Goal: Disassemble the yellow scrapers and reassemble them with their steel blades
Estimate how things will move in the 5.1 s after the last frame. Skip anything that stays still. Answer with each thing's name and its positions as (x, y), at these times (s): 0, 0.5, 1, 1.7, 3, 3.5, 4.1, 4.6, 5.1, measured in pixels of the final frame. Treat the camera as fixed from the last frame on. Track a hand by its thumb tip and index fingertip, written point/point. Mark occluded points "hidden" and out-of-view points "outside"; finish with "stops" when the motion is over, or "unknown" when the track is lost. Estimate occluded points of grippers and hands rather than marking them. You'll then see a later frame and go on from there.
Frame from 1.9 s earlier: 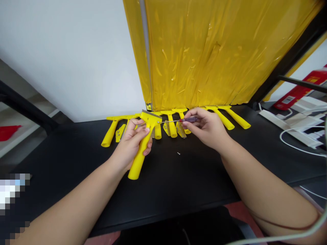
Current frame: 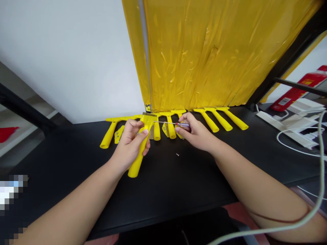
yellow scraper with steel blade: (142, 145) (142, 145) (142, 144) (143, 143) (143, 147) (143, 151) stops
purple-handled screwdriver: (174, 123) (175, 125) (175, 126) (173, 127) (176, 149) (176, 150) (172, 151) (170, 160) (169, 161)
small silver screw: (177, 154) (177, 154) (177, 154) (177, 154) hidden (174, 155) (171, 157) hidden hidden
left hand: (150, 131)/(141, 129) (151, 130)/(141, 129) (152, 133)/(142, 131) (151, 134)/(142, 131) (154, 132)/(146, 128) (156, 135)/(149, 130) stops
right hand: (176, 127)/(179, 127) (178, 124)/(182, 131) (179, 119)/(185, 135) (173, 130)/(177, 128) (180, 157)/(179, 158) (180, 157)/(178, 158) (174, 155)/(172, 158) (173, 167)/(171, 168) (175, 165)/(173, 169)

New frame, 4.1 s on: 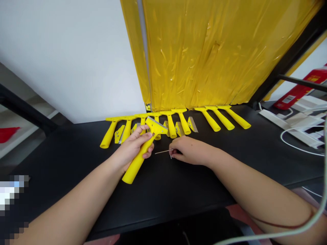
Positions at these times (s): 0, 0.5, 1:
purple-handled screwdriver: (173, 150) (170, 160) (169, 161)
right hand: (174, 155)/(173, 158) (173, 167)/(171, 168) (175, 165)/(173, 169)

